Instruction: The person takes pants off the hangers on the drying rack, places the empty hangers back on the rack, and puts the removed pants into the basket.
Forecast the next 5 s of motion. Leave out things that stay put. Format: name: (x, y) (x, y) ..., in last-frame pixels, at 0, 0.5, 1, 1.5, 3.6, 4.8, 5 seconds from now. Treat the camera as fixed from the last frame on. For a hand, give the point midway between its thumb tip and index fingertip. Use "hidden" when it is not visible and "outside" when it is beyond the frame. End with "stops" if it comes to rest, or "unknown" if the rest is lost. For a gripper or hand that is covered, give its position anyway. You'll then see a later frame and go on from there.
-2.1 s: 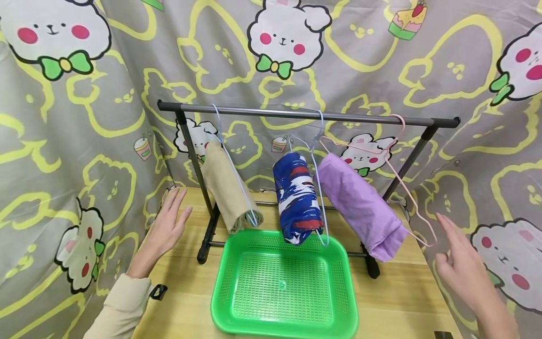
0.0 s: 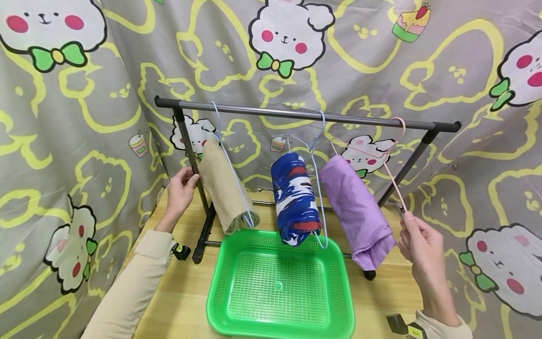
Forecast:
purple pants: (357, 210) (366, 204) (377, 232) (384, 262) (355, 309) (298, 287) (296, 286)
pink wire hanger: (384, 165) (404, 158) (414, 179) (414, 207) (364, 258) (292, 238) (286, 238)
left hand: (196, 173) (196, 173) (196, 172) (195, 173) (206, 231) (254, 263) (256, 264)
right hand: (406, 223) (426, 223) (444, 252) (454, 283) (453, 327) (368, 282) (363, 280)

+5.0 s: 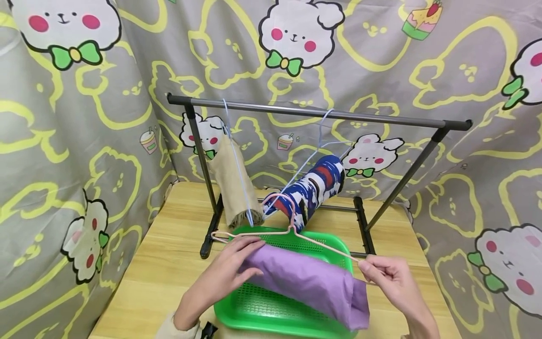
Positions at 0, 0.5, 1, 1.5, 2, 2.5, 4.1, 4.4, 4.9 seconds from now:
purple pants: (303, 282) (303, 290) (304, 291) (304, 292) (303, 292) (303, 291) (312, 298) (296, 293) (292, 291)
pink wire hanger: (294, 234) (286, 244) (286, 243) (287, 240) (282, 240) (271, 246) (290, 247) (305, 256) (371, 255)
left hand: (264, 259) (267, 271) (266, 273) (265, 270) (265, 269) (262, 271) (262, 275) (249, 268) (246, 266)
right hand: (370, 277) (366, 280) (363, 283) (356, 283) (352, 283) (338, 284) (352, 293) (368, 300) (445, 317)

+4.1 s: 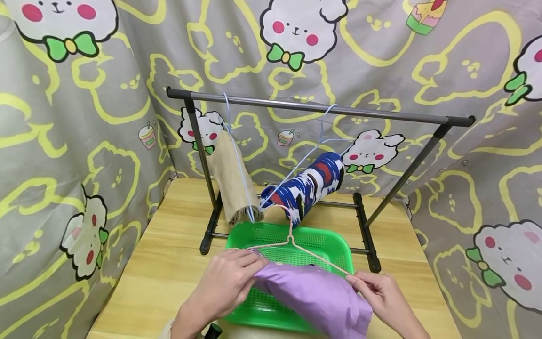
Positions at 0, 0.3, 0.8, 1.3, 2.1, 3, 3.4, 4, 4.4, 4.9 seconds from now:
purple pants: (313, 295) (298, 290) (293, 287) (293, 285) (295, 281) stops
pink wire hanger: (291, 244) (307, 252) (372, 251) (392, 217) (431, 154) (411, 160) (405, 157) stops
left hand: (263, 272) (251, 264) (247, 263) (246, 264) (248, 265) (250, 262) (250, 262) (255, 263) (260, 266) (267, 271)
right hand: (353, 289) (369, 296) (444, 312) unknown

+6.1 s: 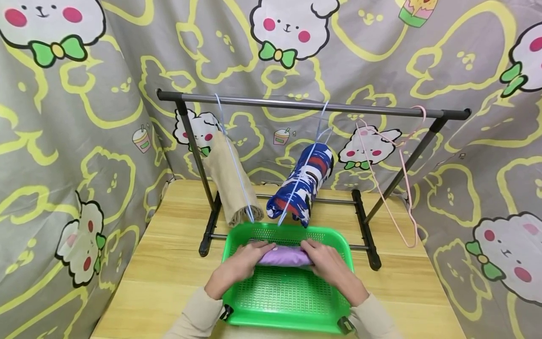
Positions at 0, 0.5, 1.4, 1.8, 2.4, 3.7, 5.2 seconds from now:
purple pants: (285, 256) (279, 272) (278, 294) (282, 297) (269, 303) stops
blue, white and red patterned pants: (304, 185) (304, 185) (304, 185) (304, 185) (304, 185) (302, 189) (322, 203)
light blue wire hanger: (317, 142) (317, 142) (317, 142) (317, 142) (317, 142) (318, 147) (344, 149)
left hand: (262, 257) (268, 284) (260, 290) (259, 287) (214, 229) (195, 153) (195, 154)
right hand: (303, 261) (303, 291) (304, 302) (304, 254) (293, 199) (313, 200) (374, 213)

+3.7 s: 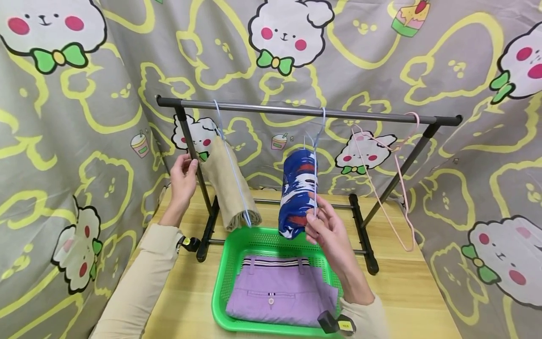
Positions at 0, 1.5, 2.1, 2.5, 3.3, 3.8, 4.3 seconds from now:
blue, white and red patterned pants: (299, 192) (321, 206) (323, 246) (328, 258) (321, 282) (311, 289) (307, 289)
light blue wire hanger: (315, 151) (341, 154) (340, 195) (342, 207) (324, 232) (301, 244) (292, 251)
left hand: (193, 157) (193, 159) (190, 165) (196, 195) (258, 254) (277, 256) (274, 271)
right hand: (310, 204) (371, 216) (378, 254) (381, 269) (381, 292) (364, 293) (359, 288)

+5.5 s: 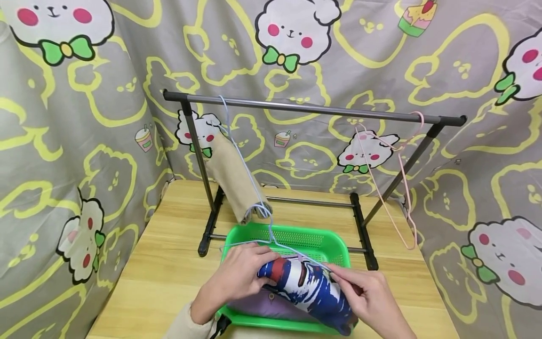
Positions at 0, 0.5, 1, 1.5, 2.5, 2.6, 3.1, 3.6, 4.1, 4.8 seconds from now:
blue, white and red patterned pants: (307, 288) (307, 289) (316, 295) (315, 294) (291, 278) (291, 279) (292, 280) (290, 275) (283, 267) (283, 264)
light blue wire hanger: (274, 244) (288, 244) (306, 238) (307, 239) (371, 199) (374, 186) (377, 148) (375, 152) (372, 155) (371, 153)
left hand: (277, 271) (272, 273) (279, 277) (281, 279) (256, 268) (255, 269) (258, 272) (256, 267) (252, 262) (254, 258)
right hand: (331, 274) (345, 276) (360, 276) (356, 272) (407, 250) (407, 241) (397, 199) (391, 199) (391, 207) (325, 249)

